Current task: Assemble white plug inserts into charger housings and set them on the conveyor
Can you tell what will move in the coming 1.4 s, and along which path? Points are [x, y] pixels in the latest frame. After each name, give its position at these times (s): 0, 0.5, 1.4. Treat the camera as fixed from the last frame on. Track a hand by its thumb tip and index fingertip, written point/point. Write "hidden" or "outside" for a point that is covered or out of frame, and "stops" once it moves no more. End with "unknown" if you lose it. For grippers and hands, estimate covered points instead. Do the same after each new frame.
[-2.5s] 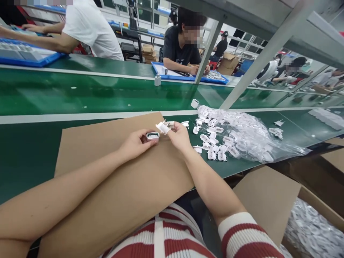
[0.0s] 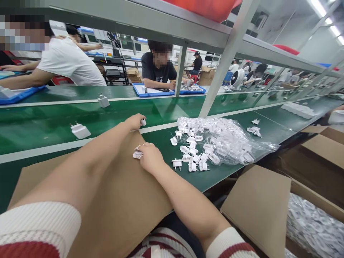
white charger housing: [143, 123] [120, 153] [122, 160]
white two-pin plug insert: [138, 154] [138, 146] [131, 151]
left hand: [145, 126]/[146, 120] [134, 155]/[131, 149] [133, 160]/[131, 162]
right hand: [144, 155]/[137, 151] [137, 147]/[136, 142] [139, 156]/[130, 151]

